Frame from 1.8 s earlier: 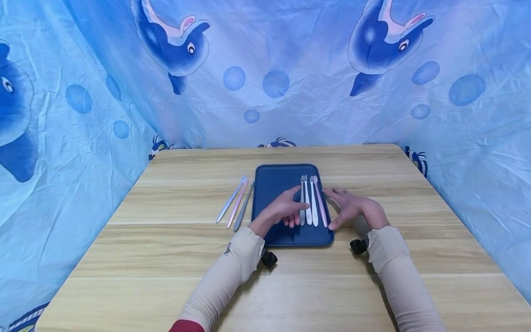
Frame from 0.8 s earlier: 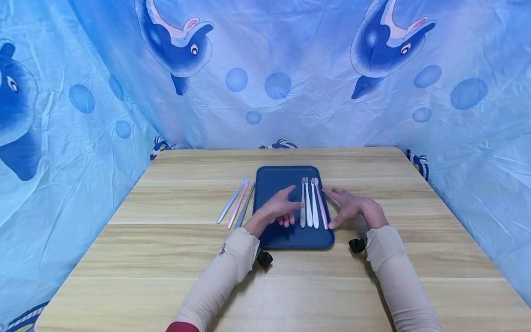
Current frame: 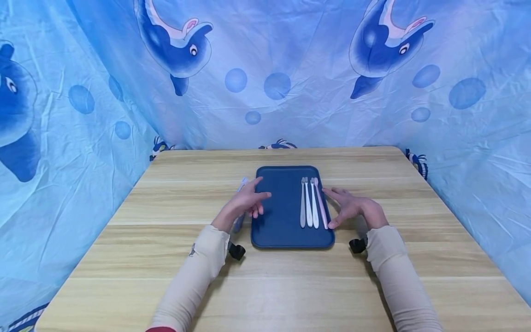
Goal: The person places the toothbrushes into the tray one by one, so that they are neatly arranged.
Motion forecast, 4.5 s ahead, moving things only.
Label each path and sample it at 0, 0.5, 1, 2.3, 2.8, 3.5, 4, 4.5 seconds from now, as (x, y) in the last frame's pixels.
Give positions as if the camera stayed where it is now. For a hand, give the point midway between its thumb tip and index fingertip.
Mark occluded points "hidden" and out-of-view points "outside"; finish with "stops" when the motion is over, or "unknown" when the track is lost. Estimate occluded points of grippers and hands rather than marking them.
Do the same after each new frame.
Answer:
left hand: (262, 186) (250, 185) (232, 185) (216, 193) (220, 200) stops

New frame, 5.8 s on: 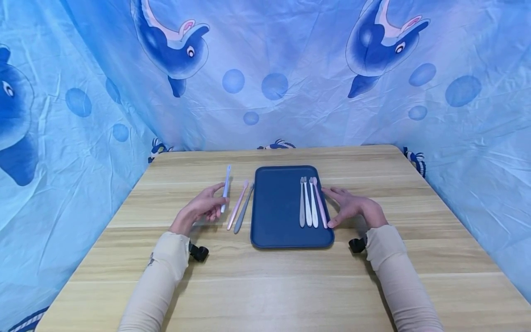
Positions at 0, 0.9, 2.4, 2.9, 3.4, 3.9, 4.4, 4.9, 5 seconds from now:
light blue toothbrush: (227, 188) (237, 183) (268, 181) (276, 182) (284, 185) (291, 187) (298, 192) (298, 196) (297, 198)
left hand: (221, 192) (232, 186) (264, 184) (273, 185) (282, 187) (288, 190) (296, 195) (295, 200) (295, 201)

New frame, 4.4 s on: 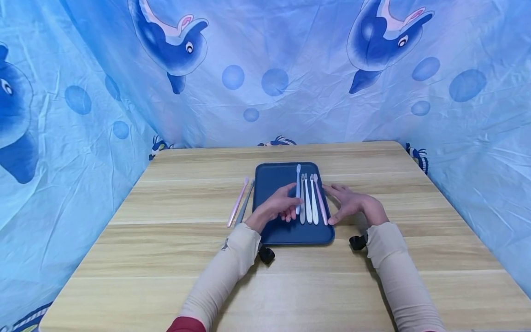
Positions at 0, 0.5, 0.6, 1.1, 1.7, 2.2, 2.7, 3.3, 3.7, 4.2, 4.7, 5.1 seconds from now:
left hand: (296, 192) (295, 197) (295, 199) (295, 200) (295, 200) (295, 196) (295, 192) (285, 184) (273, 183) (257, 180) (244, 180) (233, 180)

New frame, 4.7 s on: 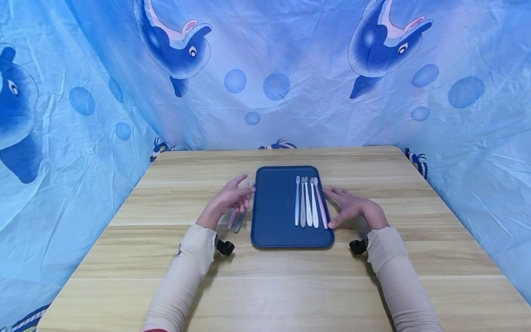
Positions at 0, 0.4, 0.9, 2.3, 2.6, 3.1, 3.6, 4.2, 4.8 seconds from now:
pink toothbrush: (238, 205) (238, 205) (238, 205) (238, 205) (239, 205) (234, 200) (233, 200) (233, 194) (239, 187)
left hand: (245, 182) (235, 182) (230, 186) (232, 200) (232, 202) (230, 200) (230, 200) (230, 193) (235, 186)

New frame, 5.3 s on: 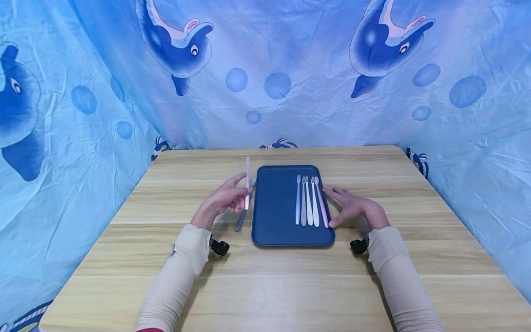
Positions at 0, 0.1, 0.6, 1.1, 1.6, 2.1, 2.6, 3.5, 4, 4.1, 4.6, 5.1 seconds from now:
pink toothbrush: (247, 183) (250, 182) (261, 184) (273, 186) (282, 188) (289, 191) (292, 195) (292, 198) stops
left hand: (245, 182) (247, 182) (259, 183) (270, 185) (280, 187) (286, 190) (290, 193) stops

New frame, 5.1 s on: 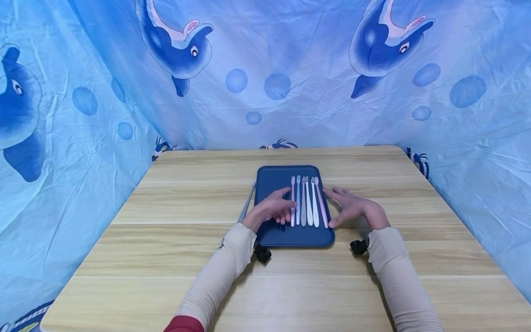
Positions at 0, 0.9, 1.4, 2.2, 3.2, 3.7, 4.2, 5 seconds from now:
left hand: (290, 197) (285, 190) (273, 189) (255, 190) (241, 197) (240, 201) stops

